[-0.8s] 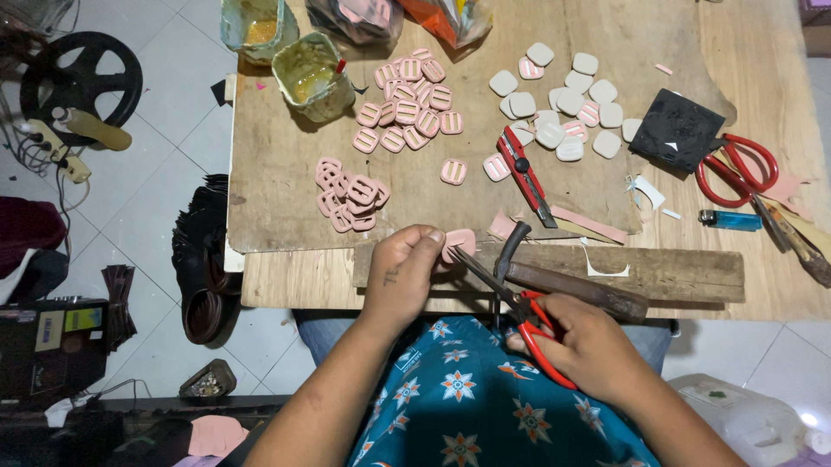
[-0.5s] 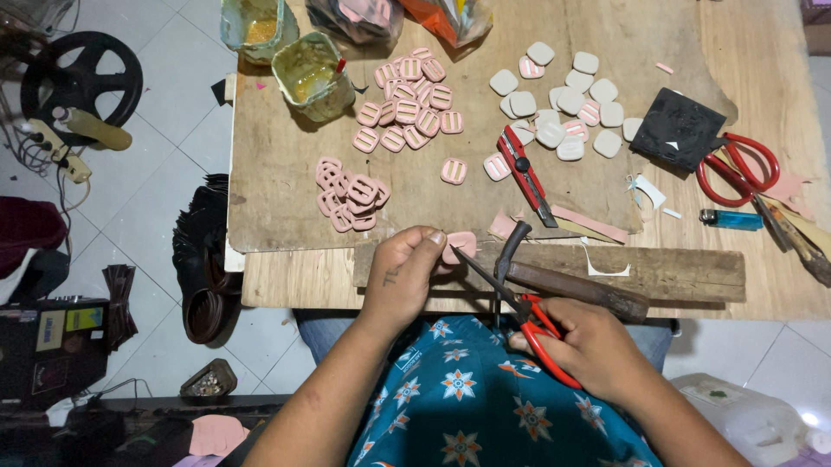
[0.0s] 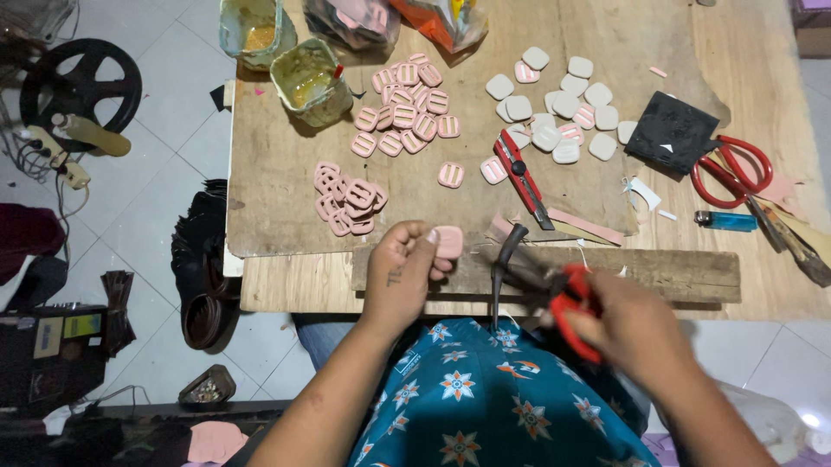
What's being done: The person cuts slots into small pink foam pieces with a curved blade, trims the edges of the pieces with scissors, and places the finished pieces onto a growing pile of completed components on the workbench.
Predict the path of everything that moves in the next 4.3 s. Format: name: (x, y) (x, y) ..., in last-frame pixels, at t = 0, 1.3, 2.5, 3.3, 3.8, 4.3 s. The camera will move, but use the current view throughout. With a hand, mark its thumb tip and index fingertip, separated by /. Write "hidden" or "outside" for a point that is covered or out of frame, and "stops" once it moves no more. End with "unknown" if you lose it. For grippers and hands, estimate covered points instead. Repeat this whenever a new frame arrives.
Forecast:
pink slotted foam piece: (447, 241) (455, 250) (475, 258) (486, 272) (497, 283) (477, 262)
red-handled scissors: (552, 285) (624, 226) stops
dark hammer: (539, 287) (543, 282) (550, 333) (558, 312) (547, 340) (550, 331)
left hand: (435, 236)/(439, 231) (443, 255)/(444, 244) (464, 267)/(462, 262) (477, 275)/(477, 268) (480, 285)/(483, 283) (466, 273)/(465, 268)
right hand: (556, 317)/(585, 292) (549, 317)/(552, 282) (513, 320)/(532, 308) (514, 317)/(532, 301) (501, 334)/(520, 322) (505, 330)/(535, 317)

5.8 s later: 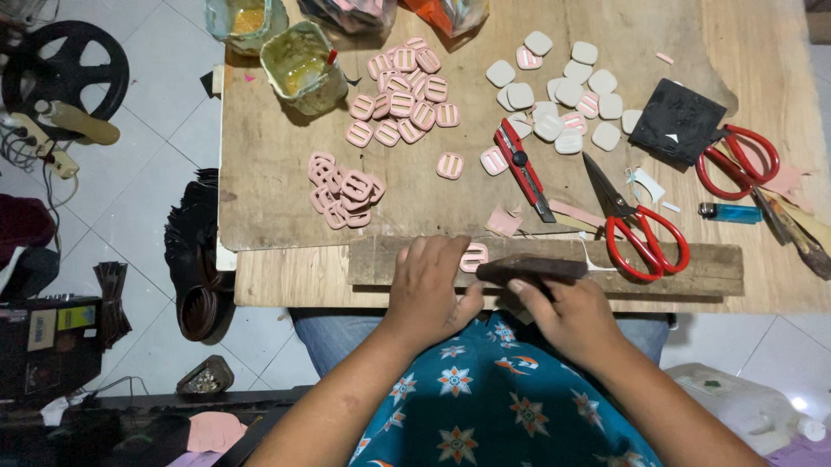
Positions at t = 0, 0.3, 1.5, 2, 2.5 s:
dark hammer: (532, 270) (562, 271) (543, 271) (584, 306) (542, 328)
left hand: (476, 286)/(464, 241) (488, 277)/(471, 246) (472, 279)/(476, 232) (467, 255)/(475, 227) (476, 262)/(488, 242)
right hand: (515, 288)/(512, 275) (545, 287)/(544, 274) (537, 293)/(532, 249) (548, 314)/(550, 275) (525, 325)/(516, 272)

